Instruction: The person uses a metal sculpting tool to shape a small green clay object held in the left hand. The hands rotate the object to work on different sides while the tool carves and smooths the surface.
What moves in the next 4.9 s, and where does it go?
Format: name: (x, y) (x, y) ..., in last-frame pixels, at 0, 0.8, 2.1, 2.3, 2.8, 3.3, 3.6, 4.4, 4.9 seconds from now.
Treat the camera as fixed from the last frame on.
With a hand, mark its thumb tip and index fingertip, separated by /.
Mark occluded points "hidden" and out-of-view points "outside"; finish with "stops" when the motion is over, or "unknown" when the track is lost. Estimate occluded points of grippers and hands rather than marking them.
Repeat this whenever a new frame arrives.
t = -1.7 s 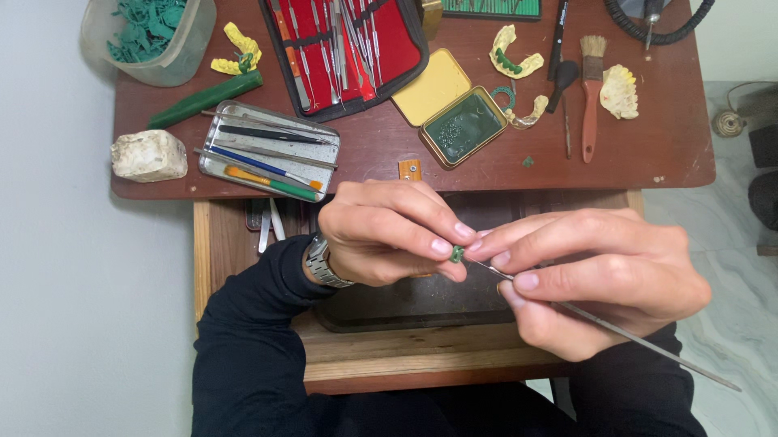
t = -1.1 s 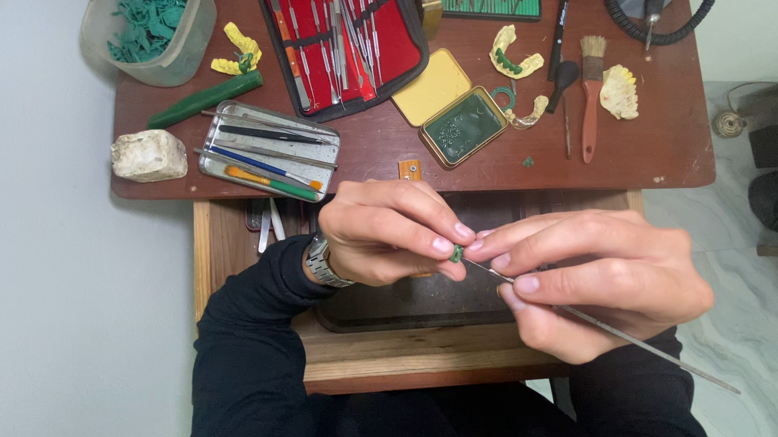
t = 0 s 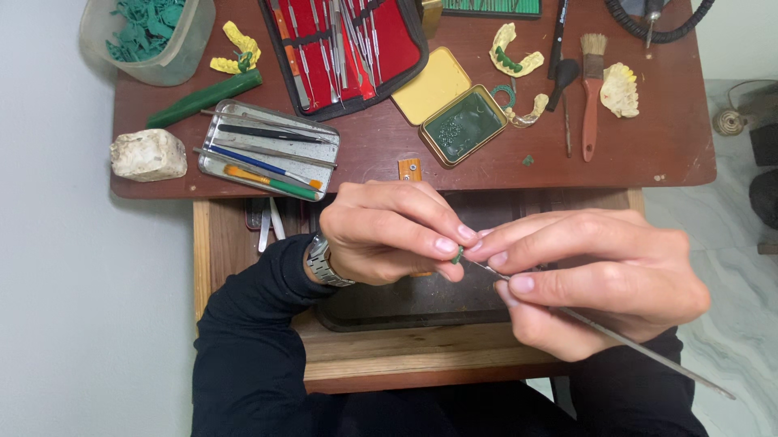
metal scalpel-style sculpting tool: (598, 327) (599, 327) (591, 329) (589, 328) (586, 325) (585, 324) (585, 326) (587, 325) (582, 321)
left hand: (460, 277)/(451, 251) (460, 276)/(451, 249) (455, 278)/(447, 246) (452, 278)/(446, 243) (448, 275)/(446, 243) (450, 274)/(445, 243) (450, 274)/(445, 243) (452, 276)/(446, 244) (447, 267)/(449, 228)
right hand: (502, 274)/(518, 287) (503, 273)/(514, 286) (502, 290)/(516, 290) (500, 289)/(515, 290) (495, 288)/(509, 285) (496, 290)/(509, 286) (493, 290)/(507, 287) (493, 286)/(509, 286) (499, 272)/(514, 284)

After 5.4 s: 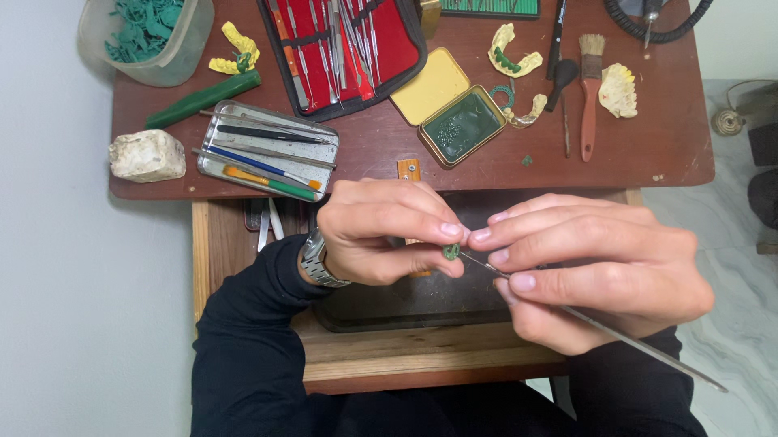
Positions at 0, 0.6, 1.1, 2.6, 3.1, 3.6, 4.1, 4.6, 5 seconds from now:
metal scalpel-style sculpting tool: (592, 320) (607, 316) (609, 320) (604, 323) stops

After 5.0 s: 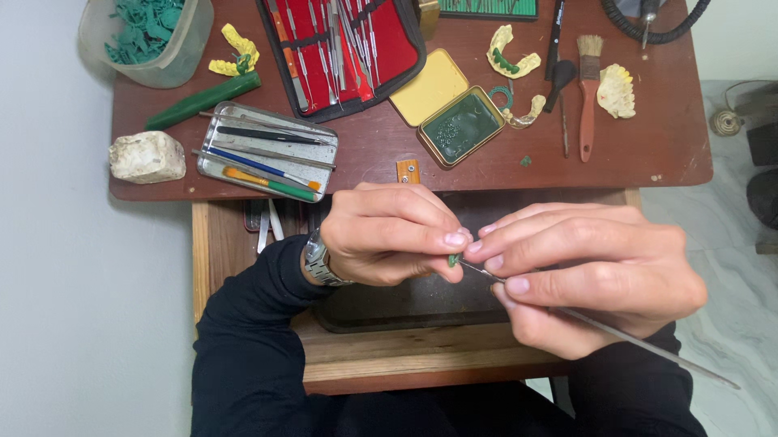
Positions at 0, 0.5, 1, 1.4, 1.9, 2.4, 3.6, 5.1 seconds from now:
small green wax piece: (453, 260) (453, 257) (448, 248) (450, 239) (453, 229) (455, 219) (453, 240) (455, 240)
metal scalpel-style sculpting tool: (599, 324) (597, 319) (602, 322) (591, 324) (577, 319) (588, 314) (589, 316) (594, 312)
left hand: (464, 271)/(458, 244) (459, 270)/(459, 242) (456, 267)/(452, 229) (463, 253)/(455, 235) (461, 233)/(459, 216) (456, 235)/(445, 222) (451, 256)/(443, 248) (455, 260)/(443, 243)
right hand: (495, 276)/(510, 288) (496, 274)/(510, 282) (506, 281)/(523, 286) (497, 279)/(514, 284) (494, 273)/(510, 273) (502, 268)/(521, 269) (495, 275)/(511, 274) (498, 275)/(512, 271)

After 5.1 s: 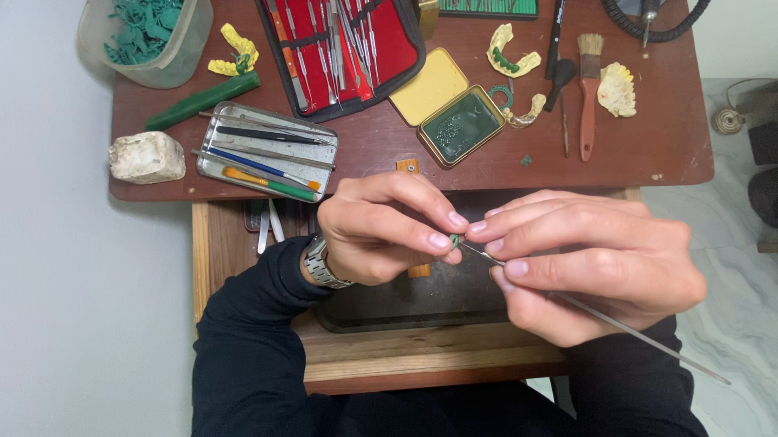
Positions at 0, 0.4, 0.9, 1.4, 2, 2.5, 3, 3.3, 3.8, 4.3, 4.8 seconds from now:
metal scalpel-style sculpting tool: (594, 313) (595, 313) (594, 314) (595, 316) (599, 314) (595, 317) (594, 320) (599, 313) (586, 326) (582, 327) (579, 330)
right hand: (498, 276)/(512, 272) (496, 274)/(512, 270) (496, 275)/(511, 272) (495, 274)/(511, 274) (498, 273)/(516, 273) (497, 273)/(512, 278) (499, 274)/(512, 281) (500, 271)/(514, 275) (492, 278)/(506, 289) (489, 290)/(506, 287) (494, 309)/(502, 288)

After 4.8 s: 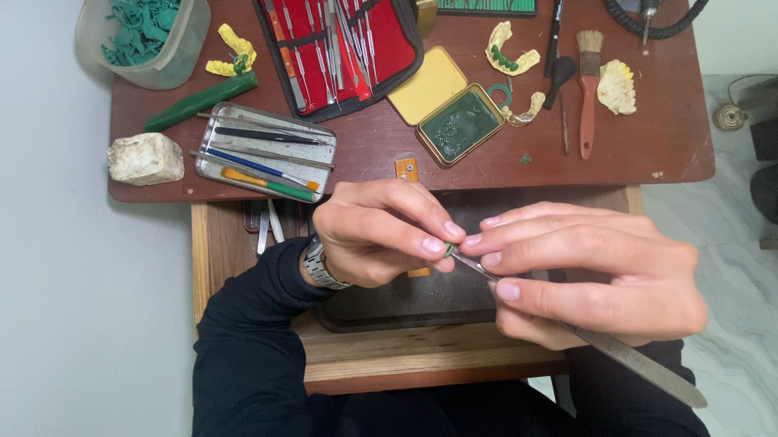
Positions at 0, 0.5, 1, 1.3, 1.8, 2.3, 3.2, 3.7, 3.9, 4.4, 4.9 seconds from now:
metal scalpel-style sculpting tool: (579, 329) (577, 330) (576, 330) (574, 330) (586, 324) (601, 306) (591, 331) stops
right hand: (493, 308)/(501, 287) (495, 308)/(500, 288) (494, 302)/(496, 286) (491, 301)/(497, 285) (496, 283)/(515, 288) (499, 284)/(522, 274) (502, 279)/(519, 291) (498, 286)/(516, 298) (499, 286)/(515, 299) (492, 284)/(516, 293) (487, 285)/(510, 290)

